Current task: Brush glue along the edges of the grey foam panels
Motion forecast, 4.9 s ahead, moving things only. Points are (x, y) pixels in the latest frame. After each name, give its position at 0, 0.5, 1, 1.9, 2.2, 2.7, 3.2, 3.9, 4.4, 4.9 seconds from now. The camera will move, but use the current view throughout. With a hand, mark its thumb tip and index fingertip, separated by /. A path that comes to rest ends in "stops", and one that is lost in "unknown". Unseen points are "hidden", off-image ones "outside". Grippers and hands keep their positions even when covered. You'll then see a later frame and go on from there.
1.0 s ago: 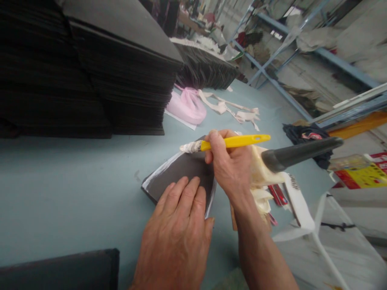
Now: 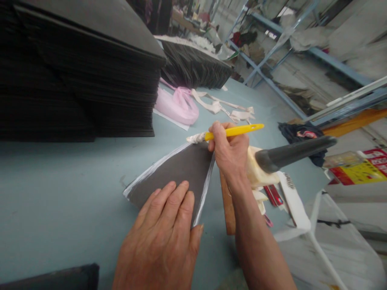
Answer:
yellow-handled glue brush: (226, 133) (232, 128) (250, 143) (258, 202) (292, 231) (298, 281) (284, 283) (289, 287) outside outside
grey tapered foam panel: (176, 173) (176, 173) (176, 173) (176, 173) (176, 173) (176, 173) (176, 173) (180, 166) (180, 168) (179, 163)
left hand: (191, 220)/(194, 193) (193, 221)/(194, 194) (193, 217)/(193, 196) (193, 213)/(191, 194) (178, 217)/(187, 197) (175, 242)/(184, 200) (190, 246)/(184, 193) (204, 226)/(185, 197) (205, 226)/(187, 197) (188, 222)/(184, 193)
right hand: (213, 121)/(209, 135) (222, 118)/(218, 131) (239, 128)/(231, 142) (254, 180)/(231, 190) (296, 213)/(261, 213) (299, 261)/(271, 256) (279, 263)/(259, 263) (286, 268)/(266, 268) (292, 276)/(266, 269) (281, 288)/(260, 272)

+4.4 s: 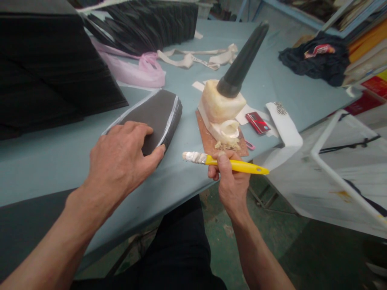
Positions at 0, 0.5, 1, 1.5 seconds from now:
yellow-handled glue brush: (226, 164) (227, 172) (226, 182) (215, 185)
grey tapered foam panel: (149, 121) (148, 118) (148, 115) (149, 111)
left hand: (162, 145)/(154, 136) (150, 145)/(151, 134) unknown
right hand: (220, 151)/(213, 160) (215, 162)/(206, 161) (208, 172)/(200, 171) (200, 177)/(191, 177)

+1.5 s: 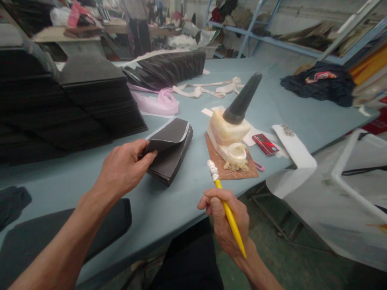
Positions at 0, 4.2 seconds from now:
yellow-handled glue brush: (226, 206) (115, 252)
grey tapered foam panel: (166, 135) (70, 278)
left hand: (156, 152)/(148, 161) outside
right hand: (211, 197)/(203, 196) (89, 255)/(111, 251)

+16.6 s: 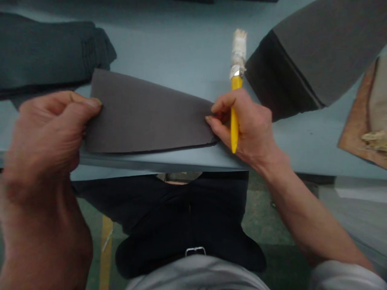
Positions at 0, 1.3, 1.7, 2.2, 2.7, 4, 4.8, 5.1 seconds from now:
yellow-handled glue brush: (236, 90) (237, 93) (232, 94) (234, 93) (235, 93) (235, 92) (213, 87) (182, 101)
grey tapered foam panel: (148, 115) (150, 115) (149, 117) (151, 117) (151, 116) (156, 116) stops
left hand: (94, 104)/(90, 118) (99, 106)/(98, 121) (102, 106)/(102, 121) (105, 110)/(104, 123) (105, 110)/(104, 122) (114, 118)/(109, 121) (120, 120)/(111, 121) (122, 119)/(113, 120)
right hand: (209, 120)/(211, 119) (207, 120)/(216, 115) (209, 119)/(213, 117) (209, 117)/(214, 114) (209, 116)/(213, 113) (210, 118)/(211, 117) (181, 127)/(184, 123) (161, 134)/(164, 126)

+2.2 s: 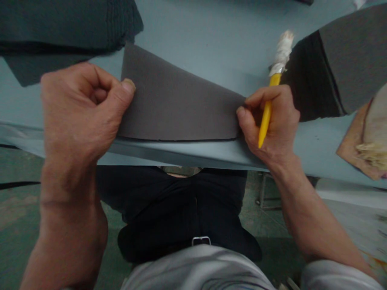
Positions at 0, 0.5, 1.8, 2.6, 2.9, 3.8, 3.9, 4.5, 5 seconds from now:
yellow-handled glue brush: (273, 88) (273, 88) (276, 87) (267, 77) (221, 89) (219, 91) (220, 89) (213, 104) (216, 100)
grey tapered foam panel: (174, 102) (174, 102) (179, 102) (181, 104) (179, 103) (176, 108) (176, 106) (185, 107) (185, 107)
left hand: (131, 86)/(125, 102) (130, 86)/(125, 101) (135, 98)/(129, 101) (140, 101)/(130, 101) (142, 101)/(131, 100) (96, 83)/(105, 91) (85, 87)/(96, 92) (168, 118)/(171, 89) (184, 103)/(181, 73)
right hand: (237, 110)/(244, 108) (238, 109)/(243, 106) (239, 111)/(242, 109) (214, 116)/(221, 111) (186, 122)/(193, 113) (182, 124)/(191, 113) (183, 124)/(191, 113) (187, 117)/(188, 112) (196, 110)/(189, 109)

